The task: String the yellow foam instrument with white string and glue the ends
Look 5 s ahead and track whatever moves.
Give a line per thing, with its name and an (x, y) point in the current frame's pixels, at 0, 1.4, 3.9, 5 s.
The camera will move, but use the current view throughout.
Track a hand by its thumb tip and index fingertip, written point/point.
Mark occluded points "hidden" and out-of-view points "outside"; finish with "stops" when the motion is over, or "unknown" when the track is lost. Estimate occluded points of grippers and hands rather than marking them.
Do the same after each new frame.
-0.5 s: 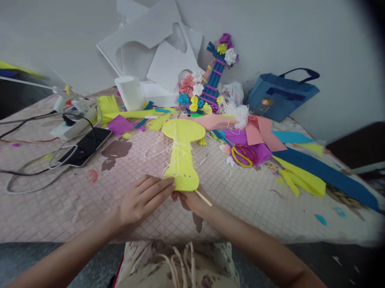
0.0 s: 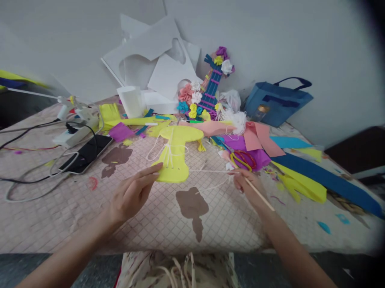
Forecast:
yellow foam instrument: (177, 145) (173, 145) (175, 177) (174, 170)
wooden skewer: (256, 190) (291, 174) (192, 203) (197, 201)
white string: (202, 171) (225, 169) (173, 180) (175, 182)
right hand: (237, 173)/(230, 174) (281, 165)/(280, 165) (183, 201)/(181, 203) (187, 200)/(180, 199)

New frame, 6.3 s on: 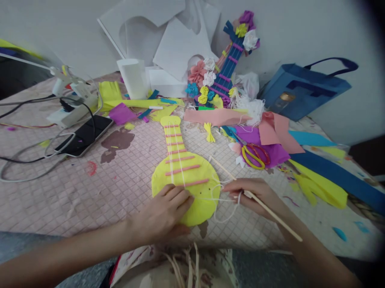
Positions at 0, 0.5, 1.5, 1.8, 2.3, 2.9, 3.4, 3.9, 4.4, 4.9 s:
yellow foam instrument: (182, 172) (182, 170) (179, 166) stops
wooden skewer: (253, 196) (301, 141) (239, 152) (237, 162) (245, 139) (262, 136) (314, 135) (255, 140) (222, 166) (220, 163)
white string: (220, 198) (238, 191) (202, 174) (203, 172) (210, 159) (185, 157) (214, 140) (196, 156) (184, 154) (189, 160)
left hand: (190, 234)/(193, 204) (189, 224)/(193, 206) (157, 193)/(165, 190) (168, 185)/(176, 181) (218, 163)/(217, 158) (168, 110)/(163, 118) (164, 128)/(164, 135) (159, 160)/(160, 166) (198, 161)/(197, 153) (182, 156)/(180, 159)
right hand: (232, 194)/(224, 192) (277, 133)/(270, 133) (222, 150)/(217, 149) (212, 155)/(208, 157) (234, 130)/(224, 137) (247, 130)/(245, 134) (306, 119)/(301, 124) (239, 133)/(239, 137) (204, 162)/(202, 165) (203, 160)/(202, 163)

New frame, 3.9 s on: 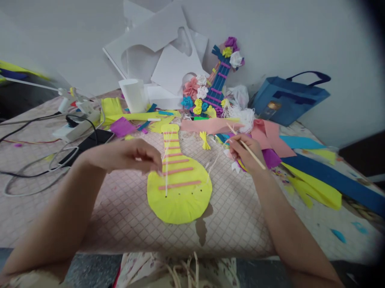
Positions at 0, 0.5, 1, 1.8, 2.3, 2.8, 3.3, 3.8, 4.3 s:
wooden skewer: (245, 146) (216, 172) (214, 169) (211, 177) (231, 163) (228, 165) (221, 177) (218, 180) (216, 182)
white string: (192, 164) (180, 163) (186, 168) (183, 167) (167, 158) (167, 159) (164, 159) (163, 159) hidden
left hand: (157, 168)/(158, 174) (194, 169)/(193, 160) (179, 164)/(177, 167) (184, 170)/(185, 165) (177, 185)/(176, 190) (176, 186)/(176, 193) stops
right hand: (231, 141)/(231, 144) (199, 169)/(198, 172) (198, 168)/(198, 170) (194, 171)/(195, 174) (219, 155)/(204, 148) (215, 170)/(210, 173) (204, 183)/(199, 189) (199, 187)/(195, 191) (197, 188)/(193, 192)

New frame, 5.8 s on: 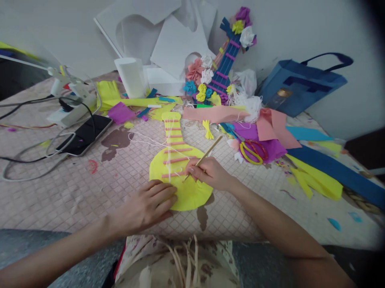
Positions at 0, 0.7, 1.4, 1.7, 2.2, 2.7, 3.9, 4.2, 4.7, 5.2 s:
yellow foam instrument: (179, 162) (178, 158) (178, 158) (181, 148) (183, 96) (187, 103) (177, 147) (177, 149) (177, 151) (177, 153)
wooden skewer: (202, 158) (206, 157) (210, 153) (288, 142) (231, 148) (228, 143) (229, 128) (220, 126) (209, 124) (194, 136)
white string: (165, 147) (165, 147) (165, 147) (166, 136) (182, 112) (181, 119) (166, 141) stops
left hand: (172, 211)/(177, 203) (167, 191)/(174, 189) (169, 188)/(176, 189) (164, 177)/(174, 171) (159, 113)/(156, 104) (165, 119)/(162, 111) (163, 178)/(169, 178) (163, 179)/(170, 178) (163, 180)/(172, 183) (165, 182)/(174, 185)
right hand: (189, 169)/(189, 178) (189, 171)/(189, 175) (191, 168)/(190, 175) (271, 128)/(258, 127) (202, 127)/(198, 129) (200, 114)/(183, 121) (193, 148)/(195, 159) (188, 149)/(191, 159) (183, 156)/(187, 165) (179, 164)/(187, 173)

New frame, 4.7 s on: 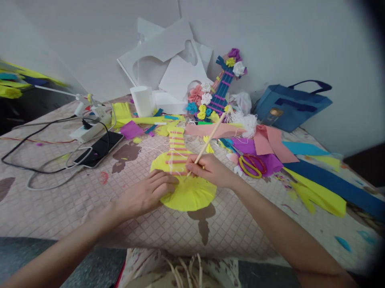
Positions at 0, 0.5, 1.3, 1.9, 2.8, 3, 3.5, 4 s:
yellow foam instrument: (180, 164) (180, 166) (182, 149) (184, 132) (184, 143) (181, 140) (189, 134) (187, 127)
wooden skewer: (208, 142) (195, 151) (230, 165) (226, 176) (239, 192) (276, 231) (243, 187) (243, 182)
white string: (171, 157) (171, 157) (184, 134) (186, 145) (171, 139) (215, 188) (174, 131) (175, 126)
right hand: (185, 169)/(189, 177) (182, 176)/(189, 184) (195, 144)/(191, 145) (188, 156)/(189, 161) (200, 172)/(196, 179) (232, 202)/(231, 209) (212, 162)/(205, 168) (206, 168)/(204, 176)

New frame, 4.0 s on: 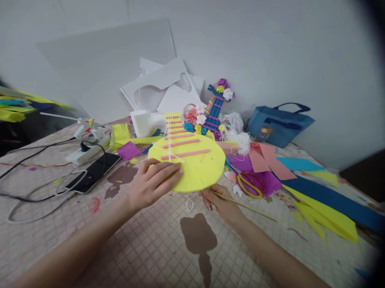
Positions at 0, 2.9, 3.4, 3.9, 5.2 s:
yellow foam instrument: (183, 150) (206, 183) (202, 177) (202, 179) (186, 199)
wooden skewer: (244, 206) hidden hidden hidden (232, 184)
white string: (172, 148) hidden hidden hidden (184, 193)
left hand: (170, 181)/(183, 175) (180, 218)/(192, 218) (179, 213)/(191, 212) (182, 221)/(195, 214) (181, 185)/(185, 180)

